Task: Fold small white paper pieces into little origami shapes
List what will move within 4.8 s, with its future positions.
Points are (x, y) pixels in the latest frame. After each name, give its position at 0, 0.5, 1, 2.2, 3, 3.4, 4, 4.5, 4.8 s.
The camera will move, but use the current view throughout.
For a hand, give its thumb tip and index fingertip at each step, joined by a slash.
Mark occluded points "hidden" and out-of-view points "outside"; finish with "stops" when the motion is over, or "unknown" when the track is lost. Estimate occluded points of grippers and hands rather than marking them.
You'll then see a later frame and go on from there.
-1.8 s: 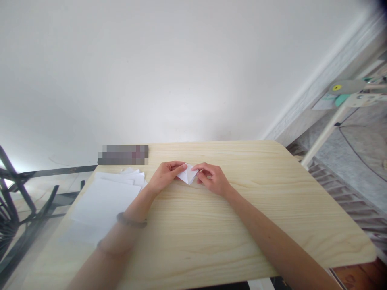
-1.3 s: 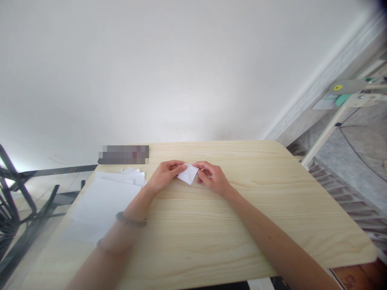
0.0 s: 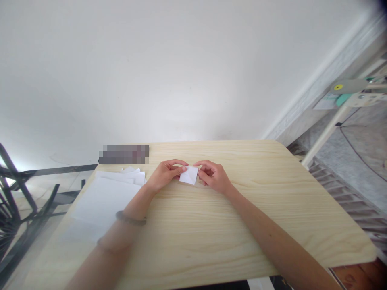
right hand: (199, 173)/(194, 167) (199, 173)/(193, 168) (198, 172)/(193, 170) (199, 171)/(193, 167) (198, 170)/(193, 169) (198, 171)/(197, 171) (198, 170)/(196, 173) stops

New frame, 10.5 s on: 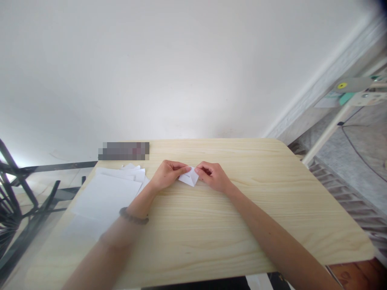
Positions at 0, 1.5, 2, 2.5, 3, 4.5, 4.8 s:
small folded white paper: (189, 176) (188, 168) (189, 166) (195, 166) (192, 168) stops
left hand: (190, 169)/(191, 172) (192, 172)/(191, 170) (192, 173)/(191, 170) (193, 176)/(194, 161) (194, 176)/(195, 165) (192, 172)/(191, 161) (194, 176)/(193, 161)
right hand: (198, 171)/(198, 176) (199, 167)/(197, 173) (200, 168)/(199, 174) (204, 165)/(202, 169) (201, 167)/(200, 167) (197, 168)/(195, 162) (197, 169)/(194, 165)

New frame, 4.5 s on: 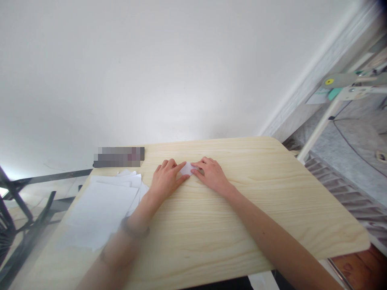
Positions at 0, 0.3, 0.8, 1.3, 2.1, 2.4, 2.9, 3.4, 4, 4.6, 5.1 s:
left hand: (188, 175)/(187, 164) (190, 179)/(189, 164) (190, 179)/(189, 165) (189, 180)/(189, 166) (187, 175)/(188, 166) (188, 176)/(188, 166) (189, 179)/(189, 167) (185, 174)/(186, 175) (185, 170)/(187, 165) (189, 172)/(188, 170) (187, 170)/(187, 163)
right hand: (193, 170)/(191, 165) (194, 172)/(190, 168) (194, 171)/(191, 167) (198, 176)/(191, 170) (196, 174)/(191, 169) (196, 174)/(190, 170) (196, 176)/(189, 173) (196, 172)/(192, 172) (198, 168)/(194, 166) (198, 169)/(195, 169) (198, 168)/(198, 168)

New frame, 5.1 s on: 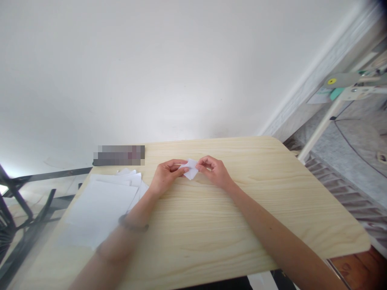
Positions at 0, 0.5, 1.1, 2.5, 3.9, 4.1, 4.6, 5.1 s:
small folded white paper: (190, 168) (188, 171) (188, 172) (186, 180) (191, 174) (190, 172) (188, 169) (190, 173)
left hand: (188, 169)/(187, 162) (189, 171)/(188, 164) (189, 171)/(190, 168) (187, 170)/(190, 175) (189, 172)/(192, 170) (190, 175)/(192, 171) (186, 166)/(186, 165) (187, 167)/(189, 173)
right hand: (198, 167)/(198, 167) (196, 171)/(198, 168) (194, 172)/(196, 167) (194, 174)/(197, 181) (197, 169)/(198, 175) (198, 168)/(198, 174) (196, 172)/(200, 178) (197, 172)/(202, 179)

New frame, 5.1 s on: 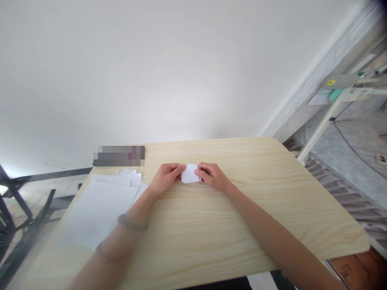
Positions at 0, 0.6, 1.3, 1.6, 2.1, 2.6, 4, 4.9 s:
small folded white paper: (190, 173) (191, 178) (189, 169) (189, 168) (190, 166) (191, 167) (190, 164) (187, 166)
left hand: (187, 167)/(189, 173) (189, 169)/(190, 174) (190, 174)/(189, 168) (190, 173)/(188, 165) (188, 170)/(190, 170) (189, 170)/(191, 173) (184, 165)/(184, 167) (189, 174)/(187, 170)
right hand: (197, 172)/(202, 179) (197, 172)/(201, 180) (196, 175)/(197, 178) (196, 173)/(198, 180) (195, 173)/(194, 175) (196, 168)/(196, 171) (198, 165)/(197, 169) (196, 168)/(196, 173)

